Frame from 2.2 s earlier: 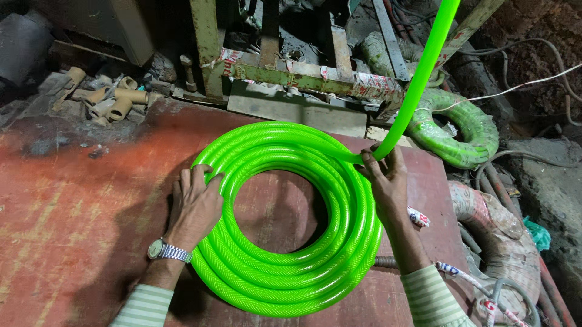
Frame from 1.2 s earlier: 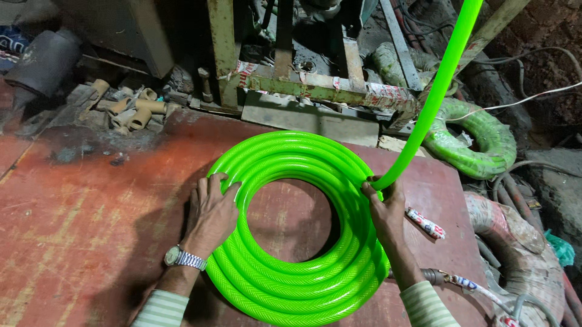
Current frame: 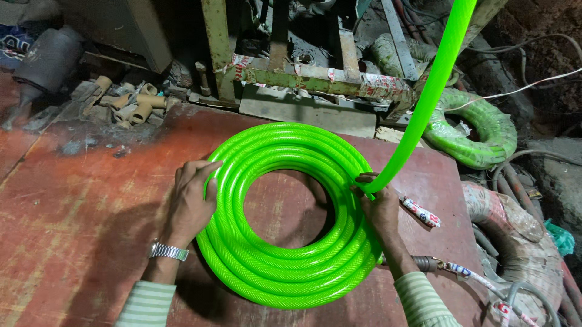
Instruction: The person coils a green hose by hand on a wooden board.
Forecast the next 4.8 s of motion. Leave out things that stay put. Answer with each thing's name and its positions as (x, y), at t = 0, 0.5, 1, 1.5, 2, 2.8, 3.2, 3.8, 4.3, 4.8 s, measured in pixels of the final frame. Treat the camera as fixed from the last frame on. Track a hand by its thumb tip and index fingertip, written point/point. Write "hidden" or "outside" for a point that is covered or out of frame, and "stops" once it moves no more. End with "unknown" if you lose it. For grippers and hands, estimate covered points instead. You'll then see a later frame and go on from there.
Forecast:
left hand: (216, 182)/(222, 163) (324, 148)/(325, 125) (352, 89)/(343, 75) (284, 117)/(285, 102) (292, 152)/(292, 135) (279, 190)/(282, 169) (270, 191)/(274, 175) (259, 202)/(262, 191) (259, 215)/(260, 206) (254, 228)/(244, 230)
right hand: (352, 187)/(357, 180) (352, 191)/(353, 184) (363, 201)/(357, 178) (357, 200)/(361, 171) (345, 191)/(357, 183) (352, 193)/(362, 180) (314, 222)/(315, 210) (317, 258)/(297, 236) (322, 267)/(301, 248) (318, 266)/(307, 259)

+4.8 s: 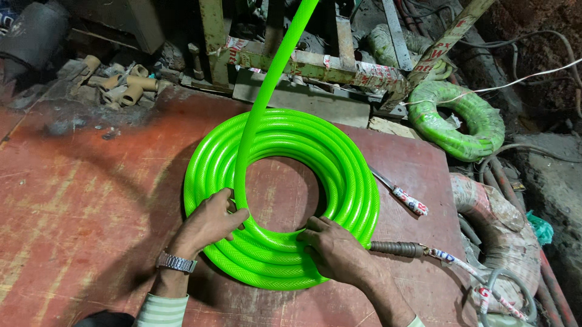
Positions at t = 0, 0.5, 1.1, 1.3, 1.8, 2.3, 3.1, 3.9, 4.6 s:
left hand: (247, 211)/(237, 212) (242, 214)/(227, 217) (230, 171)/(221, 142) (230, 172)/(225, 143) (230, 176)/(225, 149) (230, 177)/(226, 152) (234, 183)/(239, 153) (232, 181)/(239, 161) (230, 180)/(237, 158)
right hand: (309, 248)/(298, 242) (264, 250)/(264, 229) (264, 248)/(260, 234) (265, 246)/(261, 237) (231, 233)/(240, 216) (246, 217)/(249, 204) outside (383, 112)/(394, 101) (366, 139)/(377, 136)

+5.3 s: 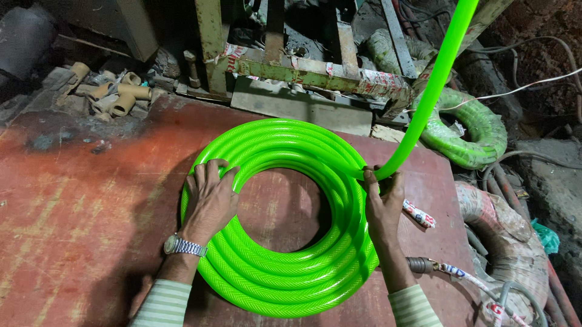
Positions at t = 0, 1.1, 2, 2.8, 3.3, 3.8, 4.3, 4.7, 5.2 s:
bright green hose coil with a loose length: (282, 216) (284, 216) (284, 216) (286, 218) (298, 223) (292, 220) (289, 218) stops
left hand: (228, 196)/(237, 172) (220, 191)/(227, 167) (229, 218)/(226, 190) (388, 231)/(372, 180) (364, 130)/(351, 89) (246, 115)/(233, 91) (233, 139)/(226, 119) (229, 150)/(221, 130) (226, 161)/(217, 145)
right hand: (369, 172)/(377, 168) (352, 191)/(366, 185) (350, 189)/(359, 186) (335, 210)/(345, 193) (348, 209)/(344, 193) (312, 231)/(315, 201) (313, 230)/(307, 212) (314, 233)/(309, 216) (317, 238)/(313, 220)

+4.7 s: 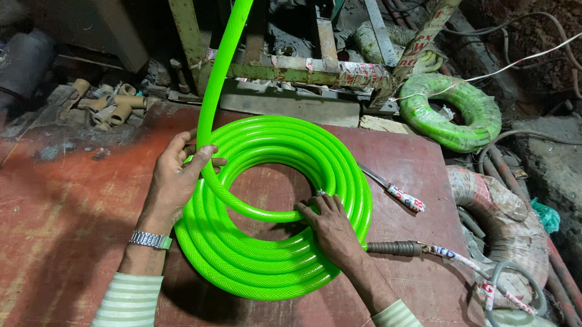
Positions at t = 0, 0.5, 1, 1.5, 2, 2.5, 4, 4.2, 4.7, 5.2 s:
left hand: (209, 146)/(203, 129) (210, 157)/(203, 143) (217, 167)/(205, 144) (216, 161)/(203, 137) (223, 175)/(217, 153) (229, 180)/(226, 157) (229, 184)/(235, 165) (229, 184)/(235, 165) (225, 182)/(234, 172) (225, 182)/(231, 171)
right hand: (302, 222)/(297, 207) (305, 227)/(302, 210) (281, 240)/(276, 217) (282, 243)/(273, 231) (279, 246)/(271, 238) (273, 251)/(269, 237) outside (295, 47)/(300, 9) (385, 135)/(386, 130) (365, 155)/(372, 149)

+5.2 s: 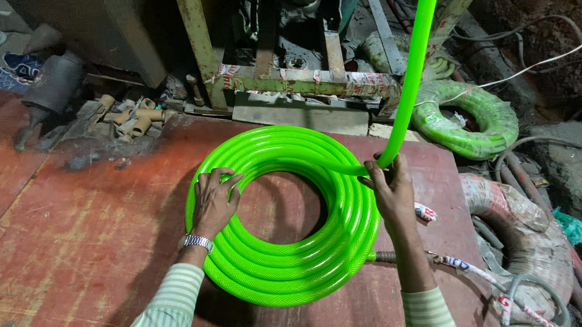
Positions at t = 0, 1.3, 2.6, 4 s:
left hand: (236, 190)/(242, 179) (238, 194)/(245, 178) (232, 194)/(246, 174) (225, 137)/(250, 119)
right hand: (370, 163)/(378, 157) (337, 202)/(340, 190) (339, 211)/(335, 209) (334, 217)/(330, 214)

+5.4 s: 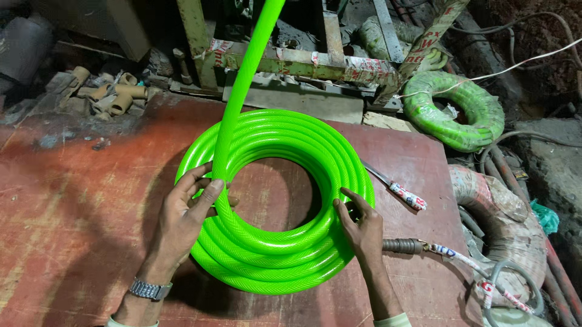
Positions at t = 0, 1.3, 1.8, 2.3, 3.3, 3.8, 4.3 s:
left hand: (219, 182)/(215, 162) (220, 175)/(212, 157) (224, 179)/(225, 157) (222, 179)/(222, 157) (220, 178)/(226, 164) stops
right hand: (336, 199)/(343, 189) (296, 154)/(303, 144) (262, 68)/(261, 73) (434, 2)/(427, 6) (374, 98)/(386, 89) (356, 123)/(370, 109) (350, 144)/(360, 134)

